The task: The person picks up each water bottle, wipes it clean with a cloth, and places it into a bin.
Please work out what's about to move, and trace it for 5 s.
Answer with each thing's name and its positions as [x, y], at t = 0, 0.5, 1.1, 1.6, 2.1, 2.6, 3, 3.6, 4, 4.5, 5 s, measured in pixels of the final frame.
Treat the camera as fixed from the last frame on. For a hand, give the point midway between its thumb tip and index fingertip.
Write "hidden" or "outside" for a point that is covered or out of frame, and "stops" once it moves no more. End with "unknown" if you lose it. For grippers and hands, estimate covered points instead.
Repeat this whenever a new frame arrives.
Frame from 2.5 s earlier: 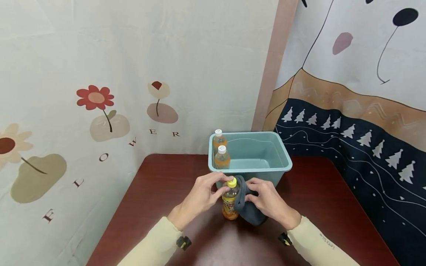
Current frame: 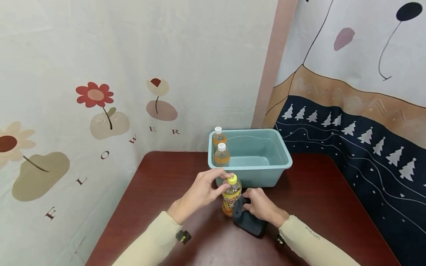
dark gray cloth: [246, 219] [249, 206] [246, 200] [247, 214] [247, 215] [246, 199] [250, 197] [240, 194] [243, 205] [245, 218] [244, 203]
right hand: [235, 204] [235, 191] [232, 186] [235, 201] [235, 200] [233, 184] [239, 183] [227, 185] [230, 194] [233, 208] [230, 189]

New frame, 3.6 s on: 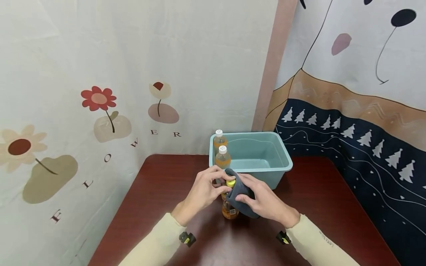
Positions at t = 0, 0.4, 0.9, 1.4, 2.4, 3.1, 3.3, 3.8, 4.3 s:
dark gray cloth: [240, 195] [243, 206] [246, 220] [245, 204] [242, 220] [240, 201] [238, 197] [240, 199] [247, 221]
right hand: [228, 187] [230, 195] [233, 210] [231, 191] [232, 206] [228, 189] [226, 186] [227, 189] [232, 213]

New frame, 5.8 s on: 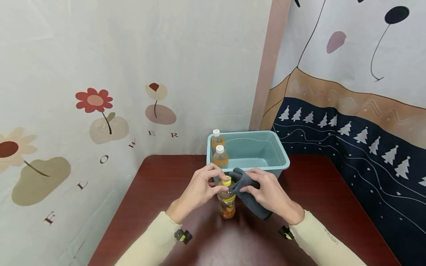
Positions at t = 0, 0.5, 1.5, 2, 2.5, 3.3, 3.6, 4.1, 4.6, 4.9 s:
dark gray cloth: [249, 197] [246, 204] [247, 205] [244, 203] [245, 221] [250, 204] [244, 201] [245, 213] [246, 214] [245, 203]
right hand: [233, 185] [230, 194] [229, 192] [228, 192] [228, 210] [236, 193] [228, 188] [229, 204] [229, 200] [227, 188]

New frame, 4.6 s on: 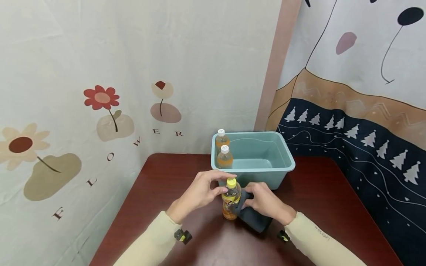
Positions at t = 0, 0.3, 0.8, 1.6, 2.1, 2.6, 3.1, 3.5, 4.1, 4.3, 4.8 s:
yellow-capped drink bottle: [231, 199] [230, 200] [229, 200] [229, 199] [229, 199] [231, 196] [237, 150] [244, 136] [241, 152] [241, 154] [237, 158]
dark gray cloth: [251, 215] [250, 204] [249, 205] [246, 223] [254, 216] [266, 214] [269, 214] [269, 214] [272, 213] [276, 212] [280, 206]
left hand: [227, 185] [227, 184] [226, 184] [227, 183] [227, 183] [227, 177] [226, 133] [238, 118] [241, 138] stops
right hand: [233, 201] [232, 189] [232, 192] [232, 212] [239, 204] [251, 203] [256, 203] [256, 203] [260, 203] [264, 202] [276, 202]

